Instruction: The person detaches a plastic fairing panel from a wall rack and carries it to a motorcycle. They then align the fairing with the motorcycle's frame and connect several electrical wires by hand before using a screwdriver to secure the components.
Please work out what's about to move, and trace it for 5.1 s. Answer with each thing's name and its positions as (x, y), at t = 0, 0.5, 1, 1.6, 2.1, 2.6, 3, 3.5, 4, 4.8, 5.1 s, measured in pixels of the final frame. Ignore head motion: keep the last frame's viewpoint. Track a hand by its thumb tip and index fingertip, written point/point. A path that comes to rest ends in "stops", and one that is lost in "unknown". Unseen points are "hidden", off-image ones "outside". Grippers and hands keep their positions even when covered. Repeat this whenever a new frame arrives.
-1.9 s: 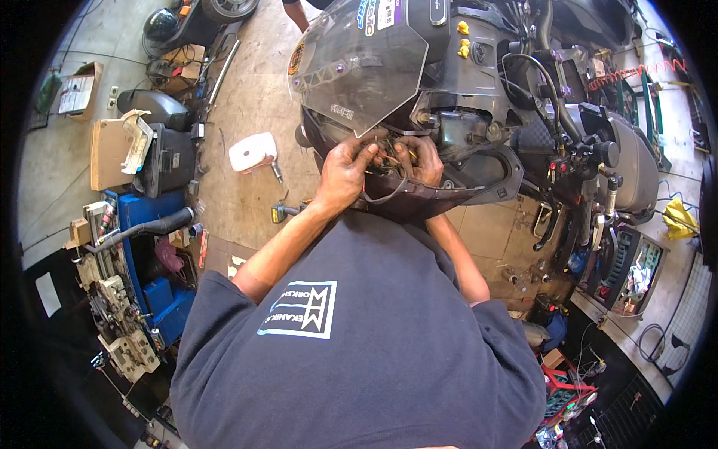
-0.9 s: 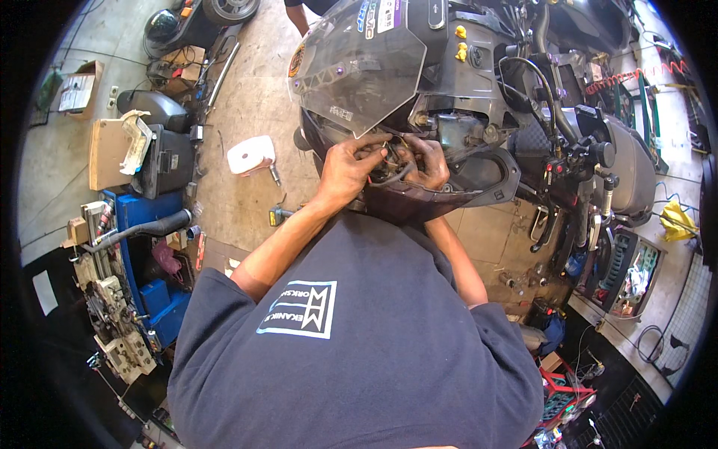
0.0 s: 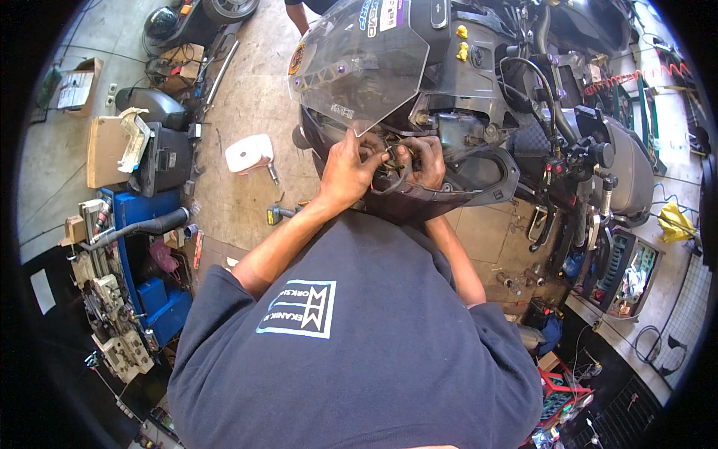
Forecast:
right hand: (400, 147)/(406, 142) (398, 150)/(404, 142) (399, 150)/(404, 143) (399, 151)/(404, 143) (399, 162)/(397, 144) (401, 152)/(403, 141) (400, 153)/(403, 144) (396, 157)/(400, 145) (397, 154)/(400, 145) (396, 159)/(399, 149) (386, 162)/(390, 155)

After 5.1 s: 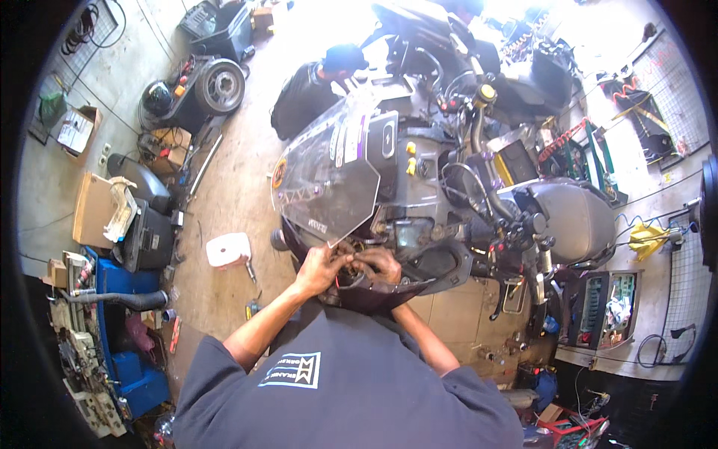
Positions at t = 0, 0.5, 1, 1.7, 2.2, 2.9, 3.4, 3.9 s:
right hand: (355, 264)/(358, 258) (355, 264)/(362, 257) (360, 258)/(364, 253) (360, 254)/(363, 250) (364, 254)/(368, 250) stops

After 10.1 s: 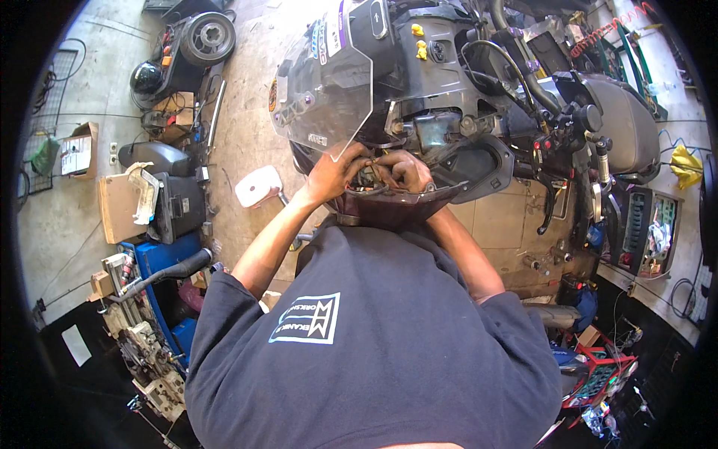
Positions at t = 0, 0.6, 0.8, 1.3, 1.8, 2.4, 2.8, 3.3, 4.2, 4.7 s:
black electrical wire harness with connectors: (370, 172) (371, 172) (371, 171) (373, 172) (378, 171) (378, 169) (376, 169) (376, 170) (342, 141) (369, 170)
left hand: (366, 162)/(363, 154) (367, 162)/(366, 156) (367, 164)/(367, 157) (367, 162)/(367, 155) (370, 161)/(370, 153) (370, 160)/(371, 154) (371, 161)/(370, 157) (371, 164)/(370, 153) (342, 146)/(339, 135) (364, 159)/(359, 150)
right hand: (380, 171)/(397, 171) (380, 172)/(396, 168) (381, 174)/(395, 168) (385, 170)/(391, 163) (387, 164)/(390, 152) (388, 161)/(399, 156) (387, 160)/(402, 165) (390, 162)/(398, 162) (479, 352)/(483, 342) (421, 266)/(422, 240)

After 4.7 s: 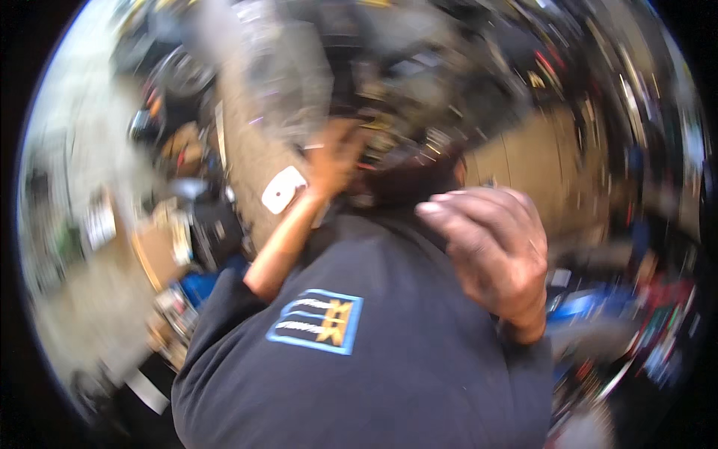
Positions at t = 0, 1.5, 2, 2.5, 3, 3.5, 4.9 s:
black electrical wire harness with connectors: (372, 144) (403, 121) (380, 124) (316, 113) (256, 83) (256, 84) (395, 128)
left hand: (362, 134)/(356, 125) (413, 127)/(415, 113) (389, 122)/(382, 113) (319, 118)/(321, 103) (296, 105)/(286, 83) (294, 104)/(285, 84) (410, 136)/(406, 117)
right hand: (445, 243)/(436, 213) (503, 181)/(533, 145) (507, 223)/(520, 198) (491, 228)/(498, 223) (431, 240)/(434, 239) (433, 248)/(434, 246) (472, 228)/(475, 225)

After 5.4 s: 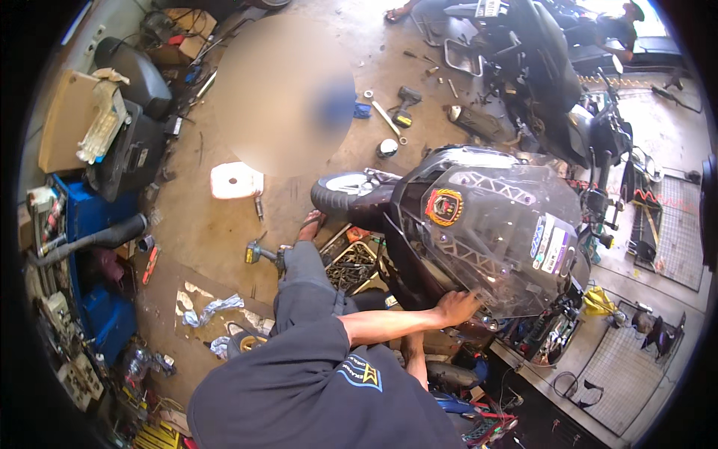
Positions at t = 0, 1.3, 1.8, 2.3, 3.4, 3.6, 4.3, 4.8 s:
black electrical wire harness with connectors: (485, 303) (503, 333) (503, 333) (503, 333) hidden hidden hidden hidden
left hand: (470, 316)/(483, 297) (463, 333)/(469, 331) outside (437, 354)/(456, 362) (334, 223)/(340, 215) (310, 157)/(315, 154) (327, 88)/(329, 91) (372, 58)/(370, 58)
right hand: (390, 325)/(390, 322) (403, 299)/(418, 304) (396, 303)/(408, 310) (413, 306)/(424, 310) (422, 312)/(428, 326) (418, 308)/(432, 323) (413, 301)/(412, 307) (386, 119)/(381, 127)

